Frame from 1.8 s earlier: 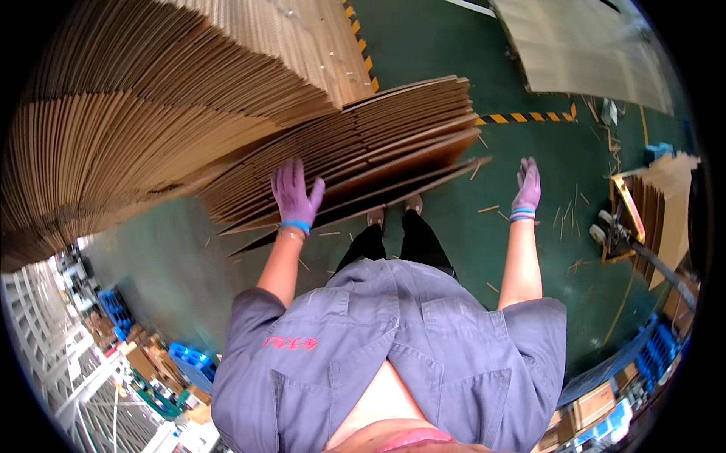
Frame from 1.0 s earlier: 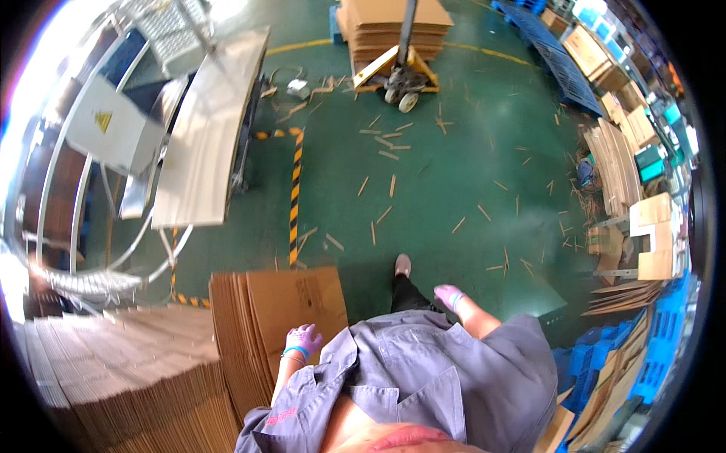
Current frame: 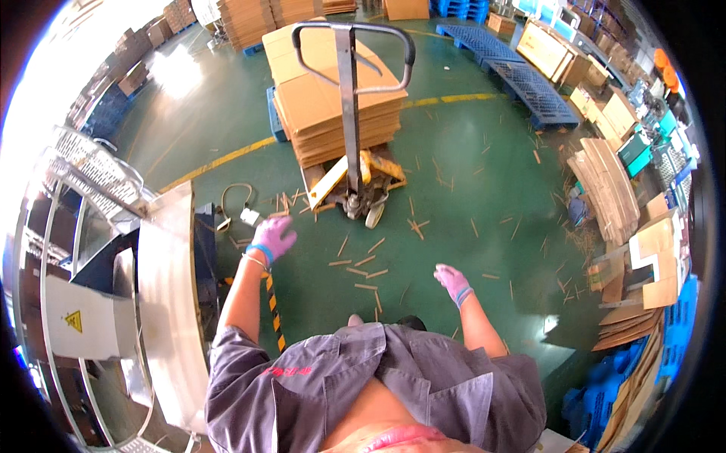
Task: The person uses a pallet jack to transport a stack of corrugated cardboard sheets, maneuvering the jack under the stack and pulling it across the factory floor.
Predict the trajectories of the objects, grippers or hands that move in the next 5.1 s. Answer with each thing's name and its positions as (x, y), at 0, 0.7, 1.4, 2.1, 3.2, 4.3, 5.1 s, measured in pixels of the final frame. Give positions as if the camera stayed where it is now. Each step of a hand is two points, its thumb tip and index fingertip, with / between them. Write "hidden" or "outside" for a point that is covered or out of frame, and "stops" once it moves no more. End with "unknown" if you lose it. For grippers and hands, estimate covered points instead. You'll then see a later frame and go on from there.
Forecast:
yellow pallet jack: (356, 172) (415, 75) (412, 66) (479, 96) (490, 127) (486, 129) (481, 143)
left hand: (295, 238)/(290, 220) (287, 47)/(277, 25) (345, 80)/(334, 78) (539, 188)/(526, 172) (546, 226)/(541, 228) (555, 242)/(545, 231) (542, 276)/(534, 259)
right hand: (439, 271)/(437, 269) (384, 58)/(393, 33) (379, 33)/(369, 26) (532, 127)/(519, 123) (546, 173)/(539, 170) (568, 194)/(552, 197) (564, 233)/(548, 226)

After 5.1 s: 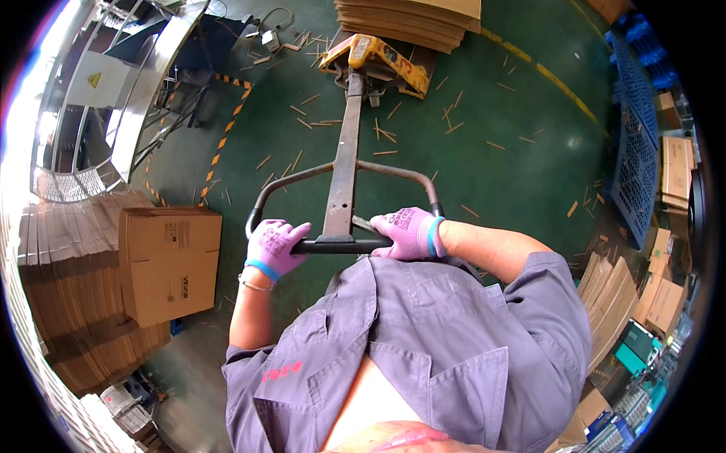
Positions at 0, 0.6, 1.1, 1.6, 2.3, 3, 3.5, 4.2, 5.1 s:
yellow pallet jack: (365, 59) (328, 27) (268, 13) outside (291, 84) (268, 114) (291, 97) (310, 74) (235, 169)
left hand: (301, 251)/(308, 227) (258, 197)/(273, 160) (209, 131)/(228, 92) (213, 78)/(232, 53) (267, 248)/(263, 237) (234, 244)/(236, 237) (235, 249)/(237, 241) (237, 220)/(238, 217) (211, 257)/(212, 250)
right hand: (376, 254)/(383, 228) (358, 210)/(352, 163) (295, 156)/(300, 104) (308, 96)/(306, 57) (325, 269)/(336, 253) (278, 273)/(290, 263) (273, 275)/(282, 265) (279, 244)/(282, 243) (250, 289)/(260, 282)

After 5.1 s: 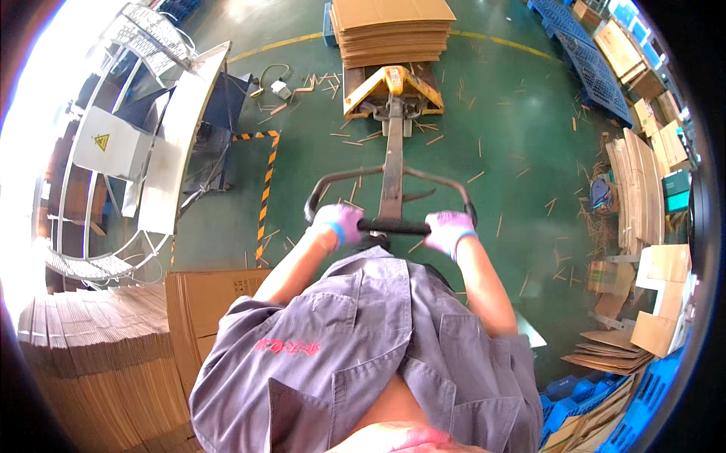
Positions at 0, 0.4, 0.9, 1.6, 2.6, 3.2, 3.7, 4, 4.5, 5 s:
yellow pallet jack: (394, 86) (432, 95) (401, 160) (391, 276) outside outside outside outside outside (598, 368)
left hand: (361, 229)/(357, 224) (377, 237)/(372, 213) (362, 305)/(356, 290) (361, 397)/(356, 385) outside outside outside outside (564, 358)/(583, 357) (645, 221)/(651, 212)
right hand: (432, 238)/(435, 228) (488, 231)/(492, 210) (451, 319)/(457, 278) (419, 402)/(428, 387) outside/(560, 441) outside outside outside outside unknown

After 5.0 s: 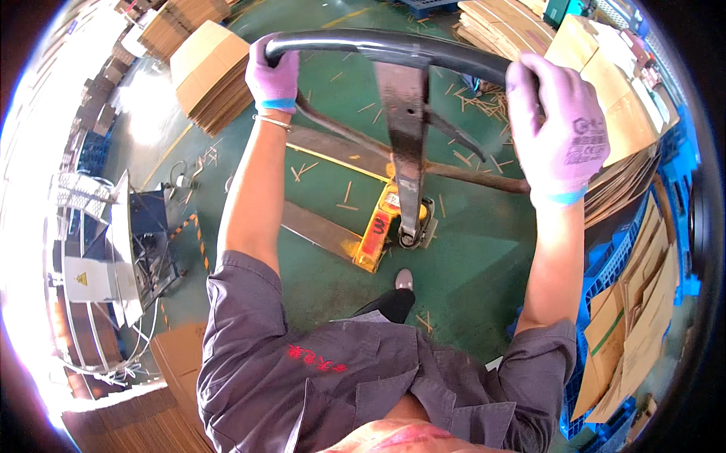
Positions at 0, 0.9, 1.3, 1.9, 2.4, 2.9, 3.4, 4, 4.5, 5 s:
yellow pallet jack: (383, 215) (436, 10) outside outside outside outside outside outside stops
left hand: (291, 53)/(282, 42) outside outside outside outside outside outside outside outside outside
right hand: (512, 74)/(529, 66) outside outside outside outside outside outside outside outside outside

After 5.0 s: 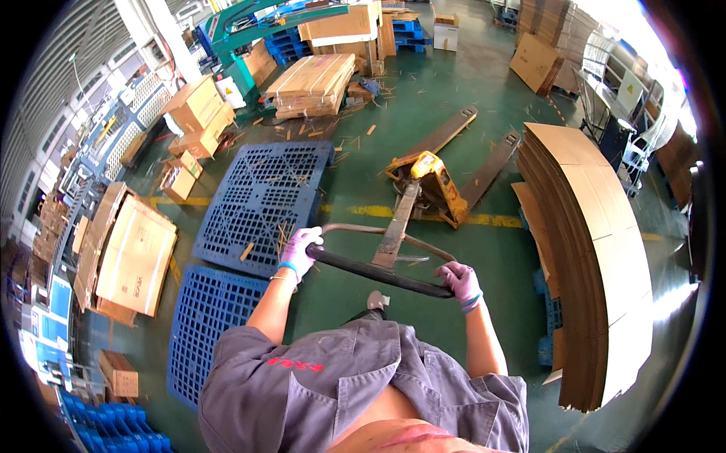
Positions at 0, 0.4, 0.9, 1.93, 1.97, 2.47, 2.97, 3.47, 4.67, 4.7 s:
yellow pallet jack: (429, 176) (426, 253) (401, 397) outside outside outside hidden hidden hidden hidden
left hand: (313, 237)/(314, 232) (291, 344)/(292, 336) (270, 445)/(271, 438) unknown
right hand: (441, 272)/(436, 275) (434, 379)/(426, 377) outside unknown

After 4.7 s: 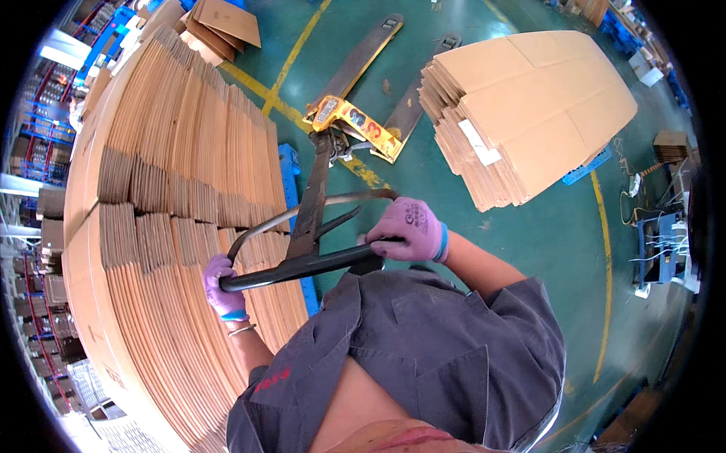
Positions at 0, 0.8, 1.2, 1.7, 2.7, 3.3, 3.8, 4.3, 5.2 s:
yellow pallet jack: (346, 120) (414, 357) (438, 417) (456, 452) outside outside outside outside outside
left hand: (230, 270)/(230, 275) (289, 427)/(292, 427) outside outside outside outside outside outside outside
right hand: (377, 250)/(377, 244) (418, 435)/(418, 429) outside outside outside outside outside outside unknown

